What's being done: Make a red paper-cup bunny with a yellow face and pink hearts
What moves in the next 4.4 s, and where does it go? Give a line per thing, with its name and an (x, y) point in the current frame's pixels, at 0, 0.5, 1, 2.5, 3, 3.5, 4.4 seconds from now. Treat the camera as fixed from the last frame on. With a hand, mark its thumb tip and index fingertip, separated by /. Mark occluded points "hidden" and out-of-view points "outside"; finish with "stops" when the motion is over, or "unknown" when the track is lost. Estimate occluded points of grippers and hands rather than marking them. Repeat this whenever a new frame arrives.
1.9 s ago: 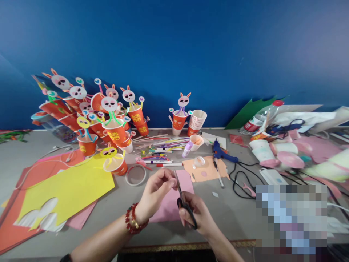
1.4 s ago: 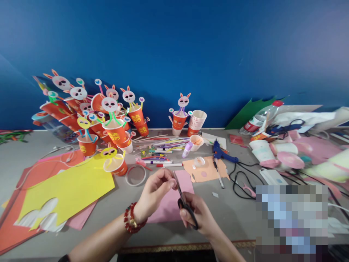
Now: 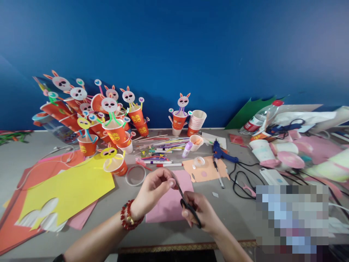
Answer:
black-handled scissors: (185, 202) (186, 202) (186, 202) (197, 201) (211, 209) (202, 206) (209, 213)
small pink paper circle: (172, 182) (172, 182) (172, 182) (165, 185) (167, 188) (165, 188) (165, 187)
left hand: (175, 180)/(172, 184) (175, 180)/(173, 184) (175, 179)/(173, 184) (167, 182)/(166, 187) (168, 185)/(169, 191) (167, 187)/(168, 191) (166, 184)/(167, 189)
right hand: (180, 211)/(189, 209) (179, 212)/(190, 209) (179, 212)/(190, 208) (194, 202)/(201, 207) (210, 209)/(217, 208) (207, 205)/(214, 205) (198, 204)/(201, 200)

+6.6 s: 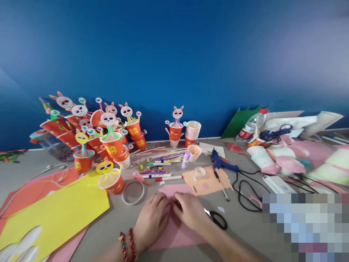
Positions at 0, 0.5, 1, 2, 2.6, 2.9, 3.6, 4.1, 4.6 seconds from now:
white marker with red cap: (168, 178) (168, 178) (168, 178) (168, 195) (218, 145) hidden hidden hidden hidden
left hand: (168, 211)/(173, 203) (169, 220)/(174, 206) (165, 216)/(171, 209) (158, 198)/(160, 191) (161, 200)/(164, 195) (160, 199)/(164, 195) (158, 200)/(164, 201) stops
right hand: (176, 204)/(174, 205) (178, 200)/(176, 199) (177, 179)/(174, 180) (180, 197)/(176, 196) (224, 148)/(221, 148) (222, 139)/(220, 134) (161, 168)/(159, 168) (161, 163)/(161, 163) (158, 158)/(158, 153)

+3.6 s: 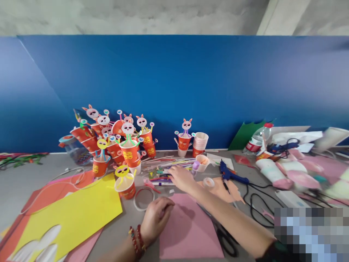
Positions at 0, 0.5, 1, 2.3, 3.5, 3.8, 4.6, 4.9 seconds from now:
white marker with black cap: (166, 172) (166, 172) (166, 172) (182, 199) (167, 174) (162, 175) stops
left hand: (170, 206)/(175, 208) (170, 208)/(176, 208) (170, 207)/(176, 208) (167, 202)/(166, 187) (171, 210)/(177, 212) stops
right hand: (171, 175)/(169, 176) (170, 171)/(170, 171) (168, 166)/(167, 161) (173, 194)/(171, 191) (173, 170)/(173, 172) (168, 173)/(170, 170) (167, 183)/(166, 181) (169, 182)/(168, 180)

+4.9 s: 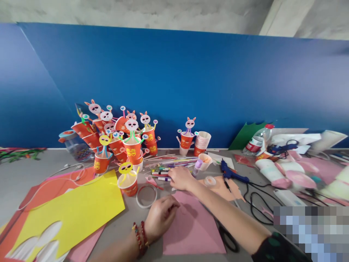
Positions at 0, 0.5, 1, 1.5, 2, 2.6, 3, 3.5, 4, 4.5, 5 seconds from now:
white marker with purple tip: (165, 179) (168, 179) (198, 192) (259, 190) (207, 199) (196, 194) stops
left hand: (175, 208)/(181, 210) (171, 202)/(176, 196) (173, 199)/(176, 199) (155, 195)/(155, 207) (172, 222)/(183, 217) (173, 221)/(184, 214) stops
right hand: (172, 180)/(170, 177) (173, 181)/(172, 178) (188, 192)/(186, 191) (222, 184)/(227, 195) (193, 204)/(195, 207) (191, 205)/(193, 212) stops

